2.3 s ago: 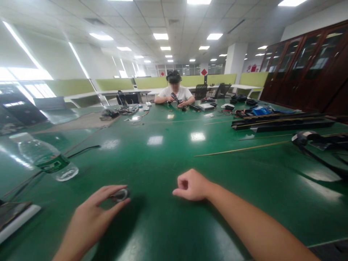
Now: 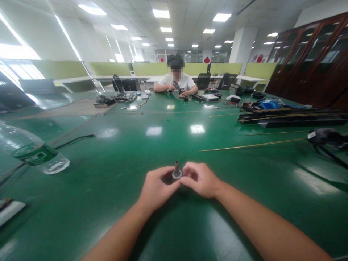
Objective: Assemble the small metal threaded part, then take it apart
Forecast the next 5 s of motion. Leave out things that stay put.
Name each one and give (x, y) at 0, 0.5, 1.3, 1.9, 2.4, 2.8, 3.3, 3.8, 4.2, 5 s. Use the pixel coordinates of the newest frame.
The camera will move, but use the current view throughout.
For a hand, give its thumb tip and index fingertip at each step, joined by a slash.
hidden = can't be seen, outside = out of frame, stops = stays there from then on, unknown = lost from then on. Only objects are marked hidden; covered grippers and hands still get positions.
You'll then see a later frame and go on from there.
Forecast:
metal threaded bolt with cylindrical head: (177, 173) (177, 172) (179, 174) (178, 174) (178, 176) (177, 175) (176, 174) (173, 172) (172, 170) (160, 162)
left hand: (182, 179)/(181, 174) (182, 178)/(181, 170) (178, 176)/(180, 170) (179, 179)/(182, 172) (179, 178)/(182, 173) (178, 178)/(180, 172) (176, 177)/(179, 170) (173, 175)/(176, 166) (172, 173)/(174, 165) (166, 165)/(161, 159)
right hand: (181, 181)/(184, 179) (188, 170)/(184, 161) (185, 179)/(181, 175) (184, 178)/(181, 176) (183, 178)/(181, 177) (183, 178)/(182, 177) (183, 177)/(183, 176) (184, 174)/(184, 173) (185, 174)/(184, 172) (184, 172)/(184, 170)

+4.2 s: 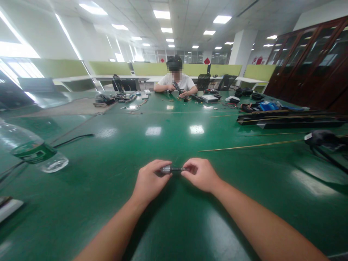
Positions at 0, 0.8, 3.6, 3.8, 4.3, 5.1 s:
metal threaded bolt with cylindrical head: (170, 170) (158, 162) hidden hidden hidden (180, 170)
left hand: (170, 173)/(172, 165) (164, 165)/(160, 159) unknown
right hand: (183, 173)/(183, 172) (182, 172)/(183, 170) (175, 194)/(176, 191) (175, 194)/(177, 192) (175, 194)/(176, 191) (187, 182)/(190, 184)

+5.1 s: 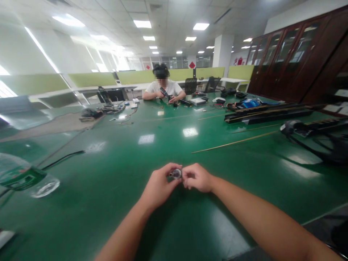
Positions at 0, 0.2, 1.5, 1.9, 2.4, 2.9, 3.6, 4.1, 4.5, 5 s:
left hand: (180, 181)/(183, 172) (182, 184)/(183, 176) (183, 181)/(181, 173) (183, 180)/(180, 176) (178, 176)/(174, 172) (177, 176)/(179, 168) (175, 176)/(175, 170) (178, 177)/(178, 169) stops
right hand: (184, 185)/(187, 186) (182, 186)/(189, 185) (183, 180)/(187, 182) (182, 180)/(185, 181) (181, 179)/(181, 177) (179, 179)/(178, 168) (180, 177)/(179, 165) (182, 174)/(181, 172) stops

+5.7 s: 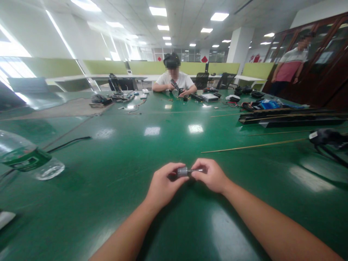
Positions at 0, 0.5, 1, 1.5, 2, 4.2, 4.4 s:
metal threaded bolt with cylindrical head: (185, 172) (185, 171) (183, 169) (181, 167) (180, 165) outside outside
left hand: (187, 177)/(186, 168) (186, 177)/(186, 167) (184, 175)/(184, 165) (183, 170)/(181, 161) (181, 169)/(179, 160) (161, 207)/(170, 192) (189, 188)/(196, 186)
right hand: (193, 174)/(193, 173) (191, 174)/(194, 173) (192, 172)/(195, 171) (193, 171)/(195, 170) (194, 170)/(196, 169) (185, 187)/(189, 187) (185, 193)/(190, 191)

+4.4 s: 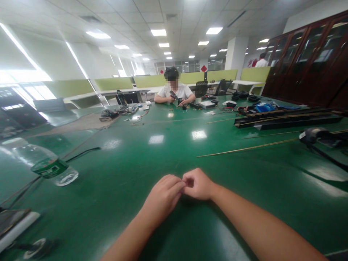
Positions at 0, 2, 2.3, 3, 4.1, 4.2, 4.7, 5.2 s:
metal threaded bolt with cylindrical head: (36, 249) hidden (107, 193) (174, 178) (174, 176) stops
right hand: (180, 193)/(185, 192) (178, 195)/(180, 193) (179, 195)/(182, 193) (180, 193)/(188, 190) (179, 194)/(187, 188) (179, 194)/(187, 188) (179, 190)/(187, 186) (181, 182)/(183, 176)

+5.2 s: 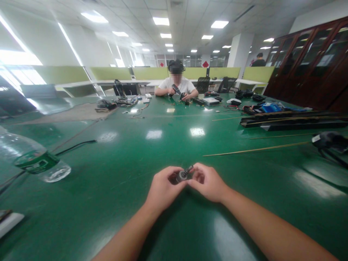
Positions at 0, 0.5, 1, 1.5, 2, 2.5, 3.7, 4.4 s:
left hand: (187, 181)/(185, 174) (187, 180)/(188, 173) (187, 182)/(189, 175) (187, 183)/(189, 177) (185, 183)/(187, 175) (184, 183)/(187, 174) (183, 181)/(186, 173) (179, 178)/(183, 171)

